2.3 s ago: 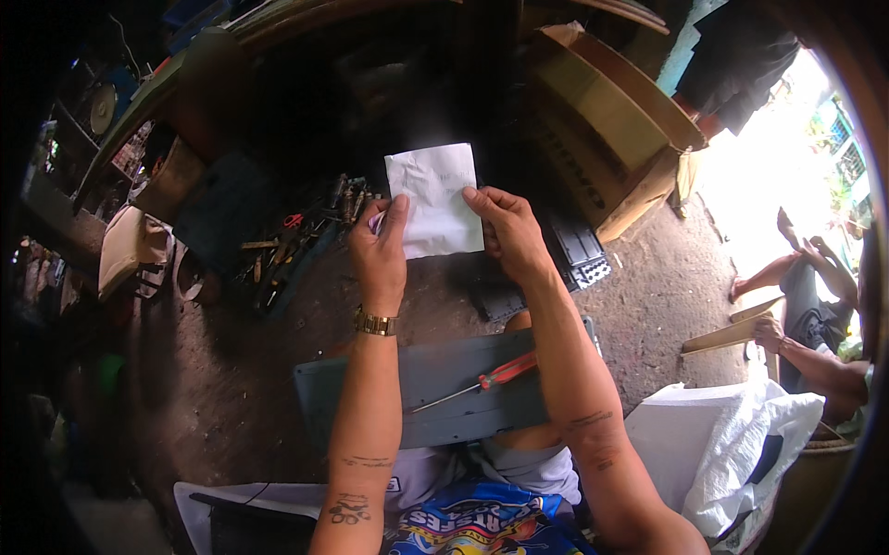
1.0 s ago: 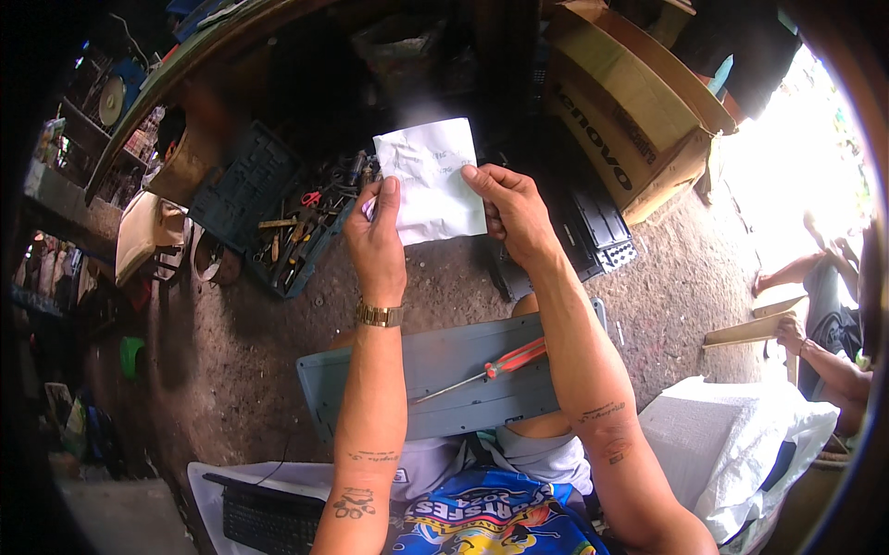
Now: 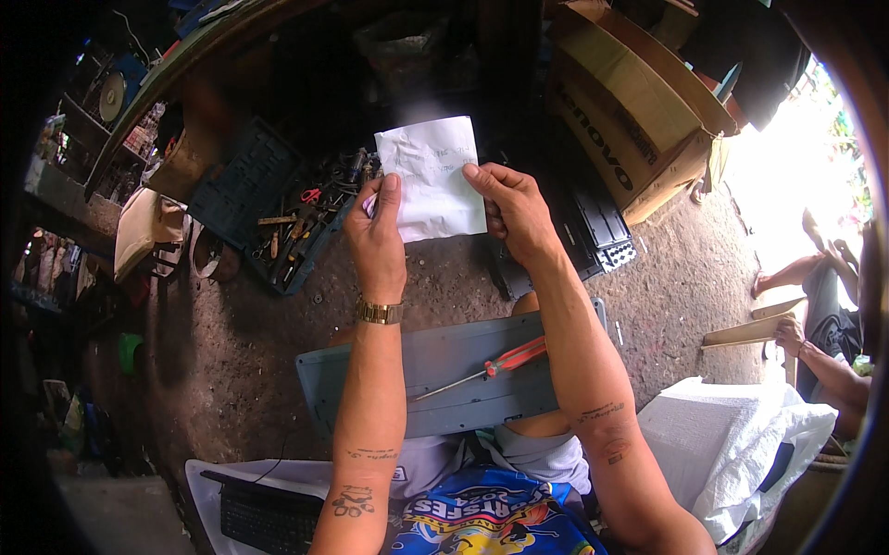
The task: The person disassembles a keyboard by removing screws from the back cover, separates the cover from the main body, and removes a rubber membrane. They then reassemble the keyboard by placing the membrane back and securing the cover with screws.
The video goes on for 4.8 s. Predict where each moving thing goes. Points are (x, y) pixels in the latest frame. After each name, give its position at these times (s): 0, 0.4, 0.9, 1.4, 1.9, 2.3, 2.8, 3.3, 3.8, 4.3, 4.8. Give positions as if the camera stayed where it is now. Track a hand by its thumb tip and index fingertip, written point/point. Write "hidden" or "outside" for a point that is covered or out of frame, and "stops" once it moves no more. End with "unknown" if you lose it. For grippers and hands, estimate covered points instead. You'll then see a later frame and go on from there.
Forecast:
right hand: (466, 166)/(465, 190) (467, 167)/(467, 191) (468, 166)/(471, 193) (469, 165)/(473, 193) (470, 165)/(472, 192) (470, 165)/(471, 192) (469, 166)/(466, 188) (492, 148)/(476, 181) stops

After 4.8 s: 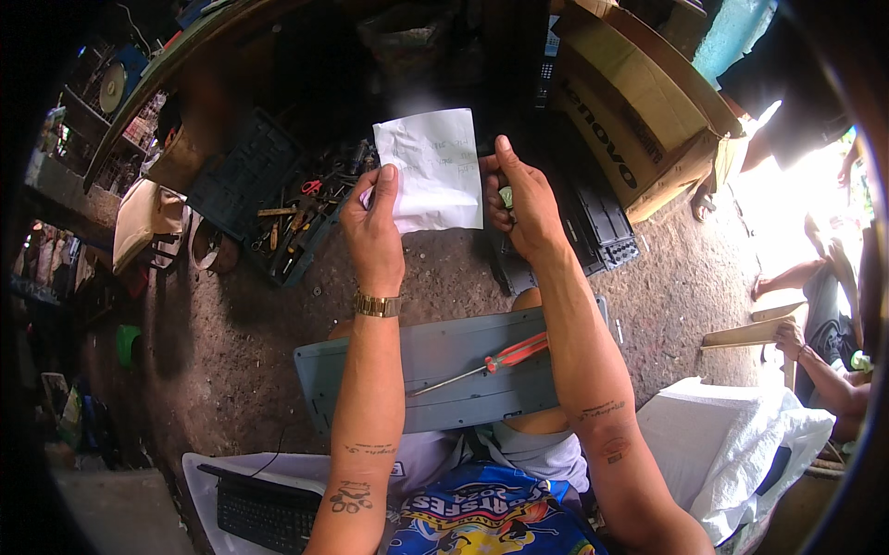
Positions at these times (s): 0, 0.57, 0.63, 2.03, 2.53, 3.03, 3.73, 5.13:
white paper note: (431, 171) (423, 168) (423, 167) (446, 219) (450, 211) (487, 188) (436, 189) (476, 203)
folded purple banknotes: hidden hidden hidden (387, 189) (382, 169) (393, 65) hidden hidden
light blue banknote: hidden hidden hidden hidden (434, 172) (450, 136) (424, 152) (459, 146)
left hand: (385, 167)/(406, 174) (377, 171)/(390, 171) (377, 171)/(390, 171) (405, 178)/(388, 151) (345, 146)/(351, 128) (389, 44)/(386, 26) unknown
right hand: (503, 140)/(478, 173) (542, 146)/(500, 152) (545, 153)/(507, 152) (431, 205)/(434, 191) (437, 192)/(437, 184) (478, 173)/(472, 165) (445, 193)/(445, 171) (458, 191)/(452, 179)

